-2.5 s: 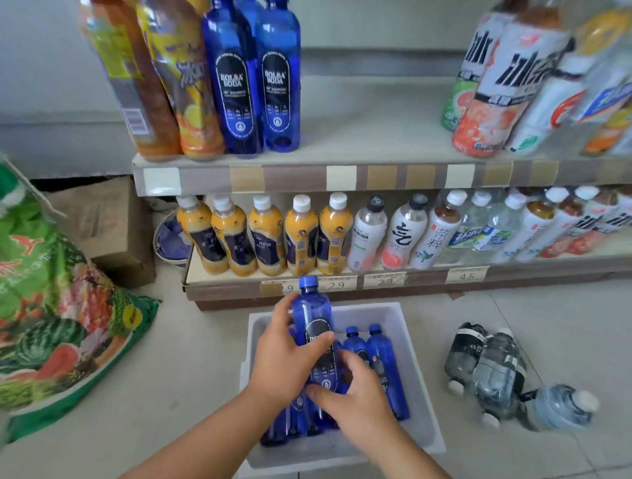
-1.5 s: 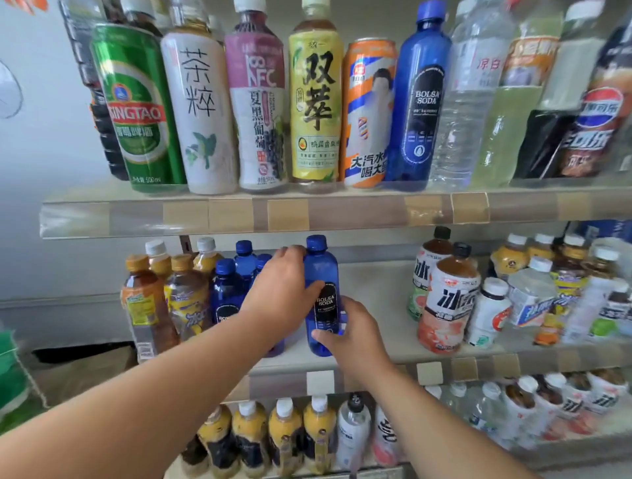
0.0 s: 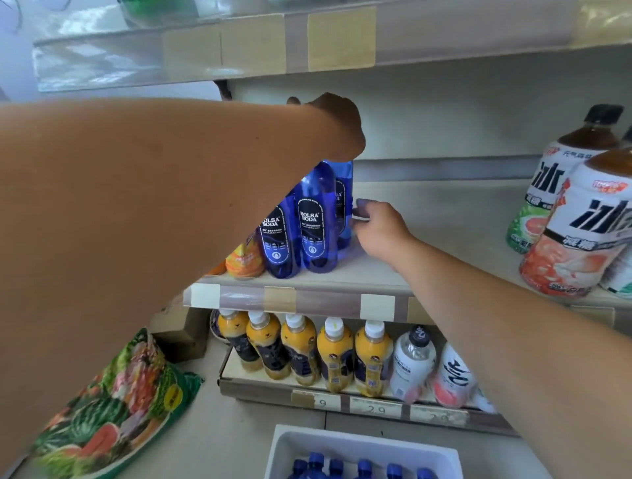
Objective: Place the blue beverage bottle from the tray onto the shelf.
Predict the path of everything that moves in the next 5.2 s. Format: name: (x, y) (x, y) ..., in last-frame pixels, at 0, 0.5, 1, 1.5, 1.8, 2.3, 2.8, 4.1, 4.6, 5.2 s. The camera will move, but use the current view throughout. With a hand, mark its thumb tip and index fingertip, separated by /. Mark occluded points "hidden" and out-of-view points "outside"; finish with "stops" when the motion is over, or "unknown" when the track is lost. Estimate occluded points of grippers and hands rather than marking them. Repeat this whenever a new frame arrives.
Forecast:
blue soda bottle: (342, 202) (344, 181) stops
blue soda bottle: hidden outside outside outside (342, 457) (396, 188) (388, 185) (370, 247) hidden hidden
left hand: (339, 134)/(335, 137) (343, 319)/(352, 306) outside outside outside/(344, 435) (408, 187)/(387, 132) (395, 142)/(380, 114) outside outside outside
right hand: (352, 219)/(352, 214) (353, 334)/(354, 334) outside outside outside/(339, 454) (390, 229)/(391, 169) (391, 201)/(385, 166) outside outside outside

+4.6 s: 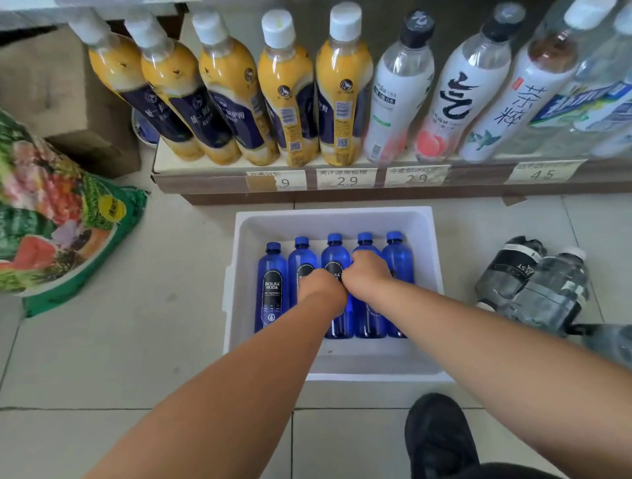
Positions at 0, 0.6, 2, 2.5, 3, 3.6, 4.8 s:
blue soda bottle: (337, 281) (339, 286) hidden outside outside stops
blue soda bottle: (369, 306) (369, 306) (369, 306) (369, 306) (369, 306) (369, 306) (373, 171)
left hand: (328, 286)/(334, 291) (351, 292)/(333, 283) unknown
right hand: (354, 273)/(352, 274) (327, 260)/(349, 264) unknown

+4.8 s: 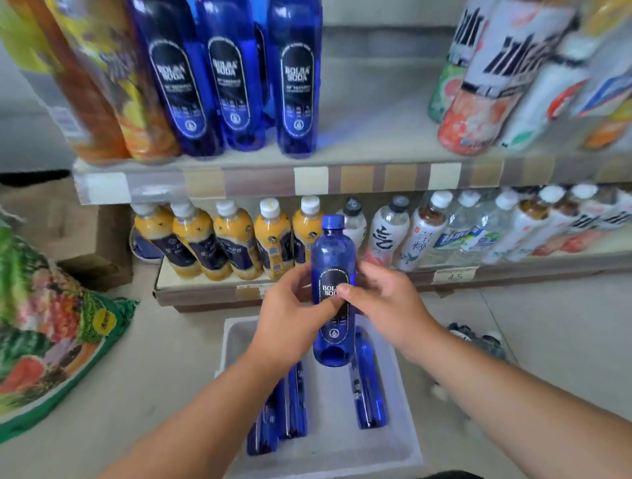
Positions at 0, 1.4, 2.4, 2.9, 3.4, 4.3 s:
blue soda bottle: (334, 291) (367, 62) hidden hidden hidden outside
blue soda bottle: (366, 380) (366, 380) (366, 380) (360, 365) (354, 346) (448, 42)
left hand: (342, 296)/(335, 266) outside (352, 335)/(342, 318) (356, 385)/(354, 374) (349, 346)/(340, 341) (445, 105)/(408, 73)
right hand: (340, 289)/(329, 268) (357, 51)/(361, 47) (367, 332)/(365, 325) (357, 371)/(362, 361) (355, 358)/(345, 336) (409, 154)/(414, 102)

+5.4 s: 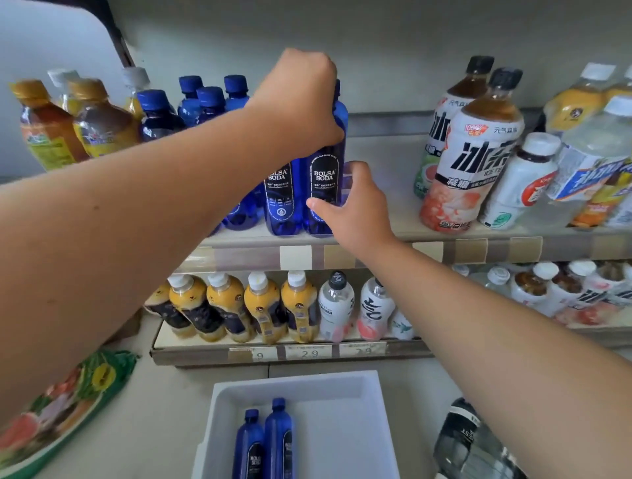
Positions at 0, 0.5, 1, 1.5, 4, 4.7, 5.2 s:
blue soda bottle: (325, 168) (318, 190) stops
blue soda bottle: (279, 441) (279, 441) (279, 441) (282, 475) (366, 182) (353, 150) (343, 127)
left hand: (333, 116)/(319, 114) (291, 211)/(289, 199) (269, 475)/(268, 474) (288, 473)/(271, 478) (401, 105)/(382, 83) unknown
right hand: (309, 199)/(337, 171) (330, 263)/(346, 249) (301, 463)/(306, 469) outside (380, 161)/(382, 152) unknown

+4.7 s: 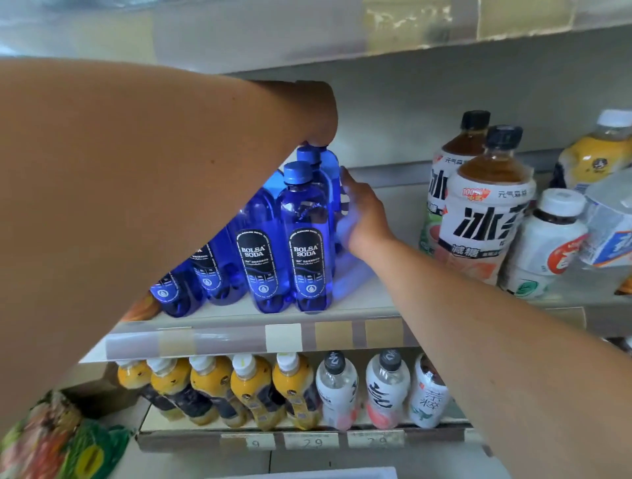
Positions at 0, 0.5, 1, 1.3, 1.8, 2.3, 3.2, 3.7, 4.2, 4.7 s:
blue soda bottle: (338, 214) (326, 190) hidden hidden hidden hidden hidden (307, 140) (307, 140) hidden
blue soda bottle: outside outside outside outside outside outside outside (363, 269) (383, 218) (363, 206)

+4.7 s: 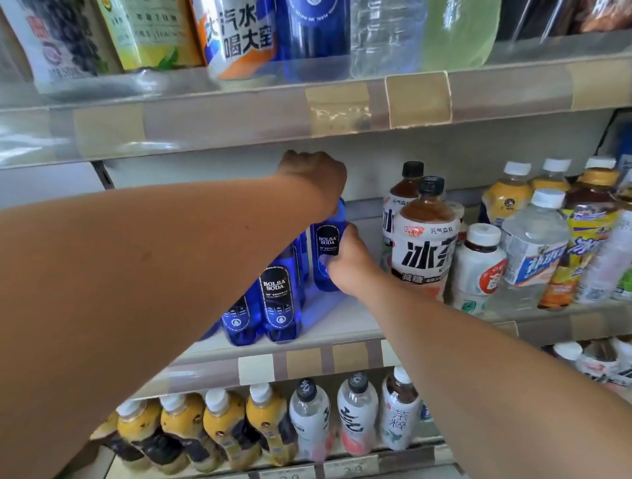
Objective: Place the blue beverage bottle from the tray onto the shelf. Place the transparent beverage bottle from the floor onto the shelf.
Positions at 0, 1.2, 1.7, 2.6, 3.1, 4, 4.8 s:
blue soda bottle: (329, 242) (320, 227) stops
clear soda bottle with black label: outside outside outside outside outside outside (332, 291)
left hand: (328, 199)/(319, 192) (405, 424)/(415, 385) outside outside outside outside (347, 294)/(313, 217)
right hand: (325, 256)/(333, 234) (420, 425)/(435, 399) outside outside outside outside (329, 343)/(330, 282)

